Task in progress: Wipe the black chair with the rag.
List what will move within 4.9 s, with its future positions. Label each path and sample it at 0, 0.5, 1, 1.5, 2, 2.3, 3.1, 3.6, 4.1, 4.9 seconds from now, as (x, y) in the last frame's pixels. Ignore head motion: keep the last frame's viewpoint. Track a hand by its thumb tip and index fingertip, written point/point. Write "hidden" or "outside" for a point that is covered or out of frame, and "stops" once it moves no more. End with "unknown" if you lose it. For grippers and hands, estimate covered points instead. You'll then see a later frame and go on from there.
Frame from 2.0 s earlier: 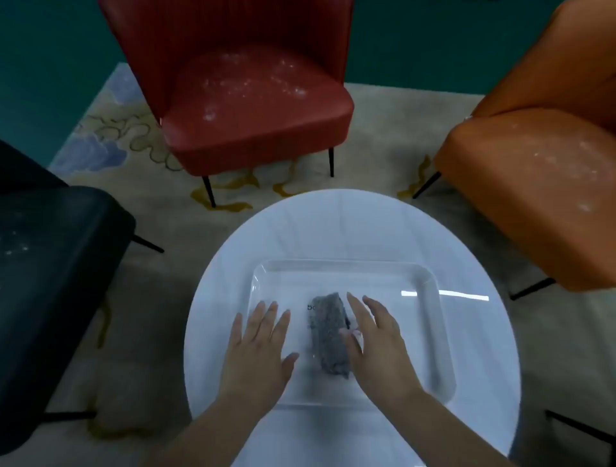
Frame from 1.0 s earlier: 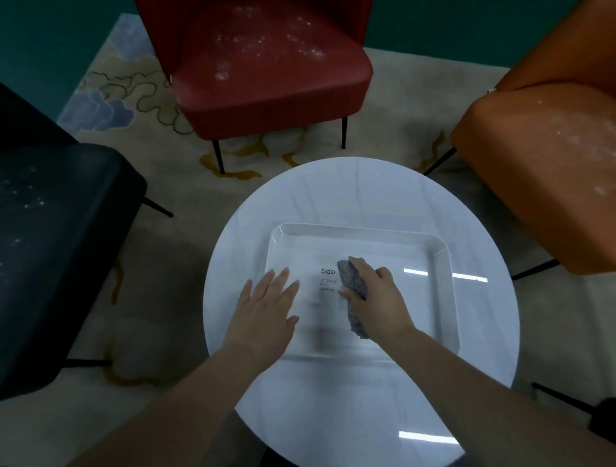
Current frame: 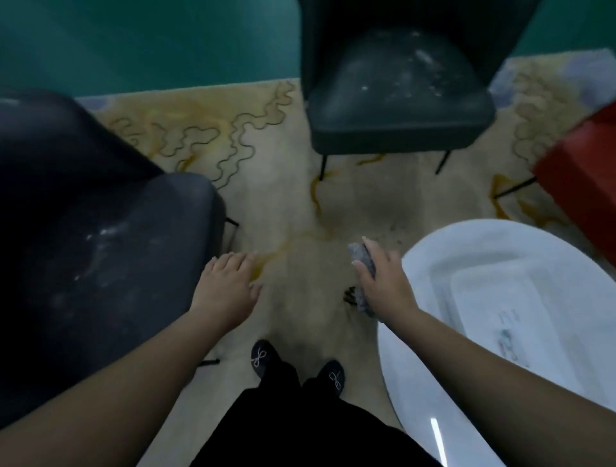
gray rag: (362, 270) (187, 256) (94, 252) (60, 253) (66, 303) (79, 318) (95, 336) (111, 326) (107, 323) (127, 304)
left hand: (261, 280)/(254, 248) (97, 327)/(72, 307) (37, 357)/(8, 353) (35, 345)/(7, 355) (75, 344)/(52, 353) (87, 345)/(63, 352) (104, 358)/(81, 366) (116, 354)/(85, 371) (123, 353)/(95, 369) (125, 347)/(96, 357)
right hand: (357, 257)/(366, 234) (169, 250)/(169, 227) (71, 251)/(63, 237) (40, 254)/(27, 249) (57, 311)/(36, 306) (84, 319)/(61, 315) (105, 331)/(80, 337) (118, 324)/(96, 328) (111, 321)/(92, 322) (133, 304)/(114, 299)

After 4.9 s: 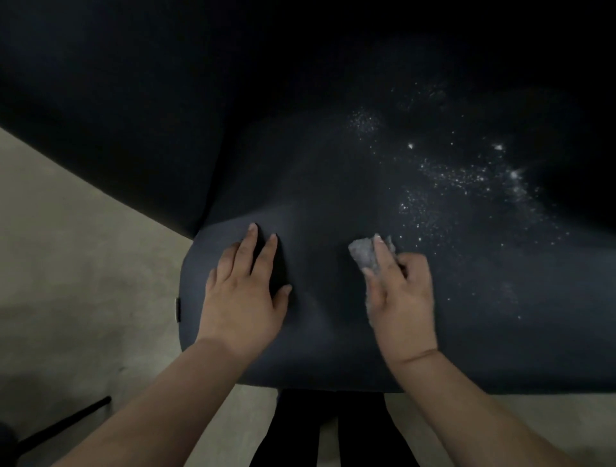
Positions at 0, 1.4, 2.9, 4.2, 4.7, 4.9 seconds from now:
gray rag: (368, 256) (433, 261) (390, 184) (341, 124) (391, 80) (422, 109)
left hand: (289, 283)/(269, 232) (365, 276)/(346, 221) (345, 209)/(324, 164) (326, 160)/(306, 122) (365, 145)/(347, 104) (368, 140)/(350, 100)
right hand: (369, 272)/(380, 239) (433, 275)/(443, 248) (385, 195)/(398, 161) (343, 136)/(340, 115) (394, 81)/(399, 81) (425, 118)/(431, 87)

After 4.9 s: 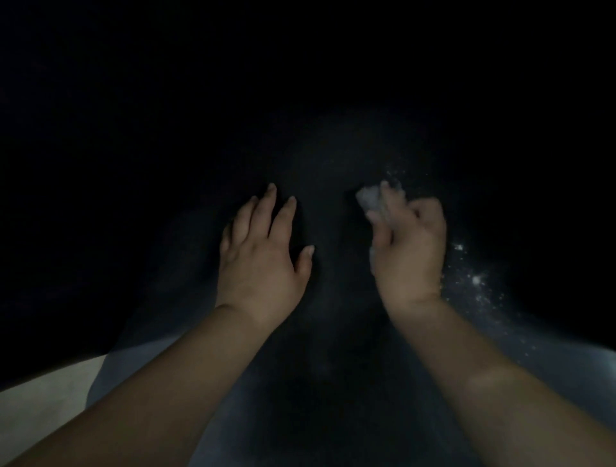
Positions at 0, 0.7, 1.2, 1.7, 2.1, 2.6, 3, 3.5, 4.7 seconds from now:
gray rag: (372, 202) (390, 149) (441, 180) (436, 221) (431, 235) (476, 217) (521, 229) (558, 267) (423, 274)
left hand: (309, 244)/(288, 193) (335, 242)/(319, 192) (357, 249)/(344, 199) (357, 255)/(342, 203) (370, 267)/(361, 217) (392, 262)/(384, 213) (395, 253)/(391, 210) (394, 254)/(392, 211) (343, 310)/(339, 262)
right hand: (376, 211)/(382, 179) (390, 150)/(408, 163) (437, 188)/(449, 157) (439, 233)/(441, 206) (439, 248)/(440, 220) (480, 223)/(479, 217) (526, 241)/(539, 214) (562, 274)/(579, 250) (431, 287)/(430, 257)

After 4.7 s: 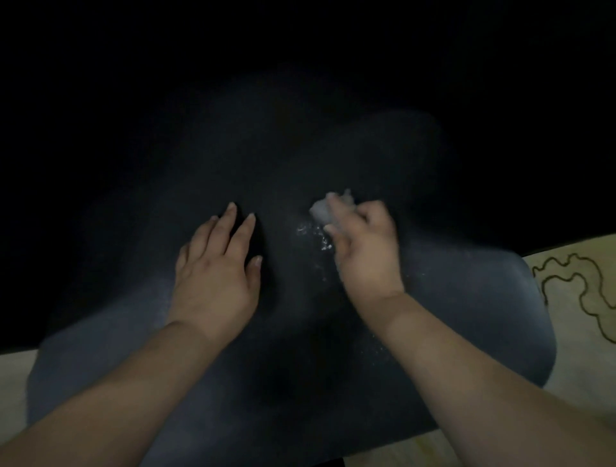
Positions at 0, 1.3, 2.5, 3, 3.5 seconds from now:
gray rag: (325, 212) (328, 229) (343, 271) (378, 282) (422, 289)
left hand: (256, 257)/(247, 216) (230, 291)/(216, 243) (235, 297)/(234, 250) (283, 284)/(283, 239) (284, 285)/(284, 240)
right hand: (334, 223)/(328, 196) (332, 237)/(336, 209) (344, 286)/(352, 256) (385, 296)/(388, 267) (429, 302)/(439, 271)

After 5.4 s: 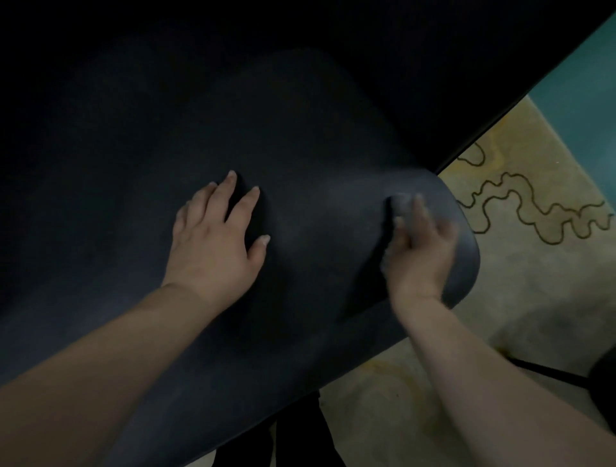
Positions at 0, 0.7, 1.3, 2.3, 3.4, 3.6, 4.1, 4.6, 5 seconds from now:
gray rag: (402, 214) (327, 147) (301, 179) (301, 138) (224, 103) (123, 271) (115, 298) (167, 259) outside
left hand: (264, 237)/(249, 187) (226, 206)/(210, 161) (207, 212)/(189, 169) (198, 202)/(184, 160) (87, 226)/(66, 186) (69, 247)/(47, 205) (51, 321)/(24, 280) outside unknown
right hand: (393, 215)/(405, 197) (327, 159)/(335, 120) (291, 189)/(303, 154) (312, 151)/(304, 113) (221, 119)/(222, 89) (137, 278)/(114, 248) (142, 311)/(103, 272) (174, 276)/(148, 218) unknown

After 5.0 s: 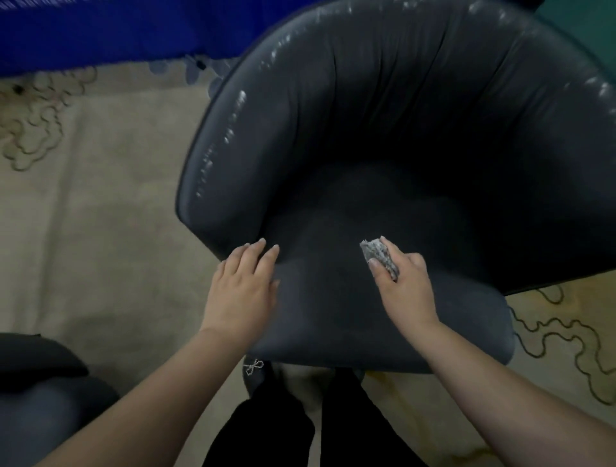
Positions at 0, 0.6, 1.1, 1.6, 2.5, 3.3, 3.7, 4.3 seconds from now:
gray rag: (379, 258) (257, 201) (219, 199) (202, 197) (196, 176) (217, 143) (228, 124) (224, 111)
left hand: (273, 282)/(269, 248) (141, 180)/(147, 142) (176, 176)/(187, 135) (198, 168)/(201, 114) (195, 147)/(207, 106) (221, 107)/(233, 64) (226, 97)/(243, 51) (222, 104)/(244, 52)
right hand: (376, 258)/(384, 233) (251, 190)/(274, 172) (210, 200)/(242, 178) (196, 204)/(216, 180) (199, 183)/(209, 156) (221, 152)/(231, 119) (230, 136)/(241, 103) (224, 126)/(233, 90)

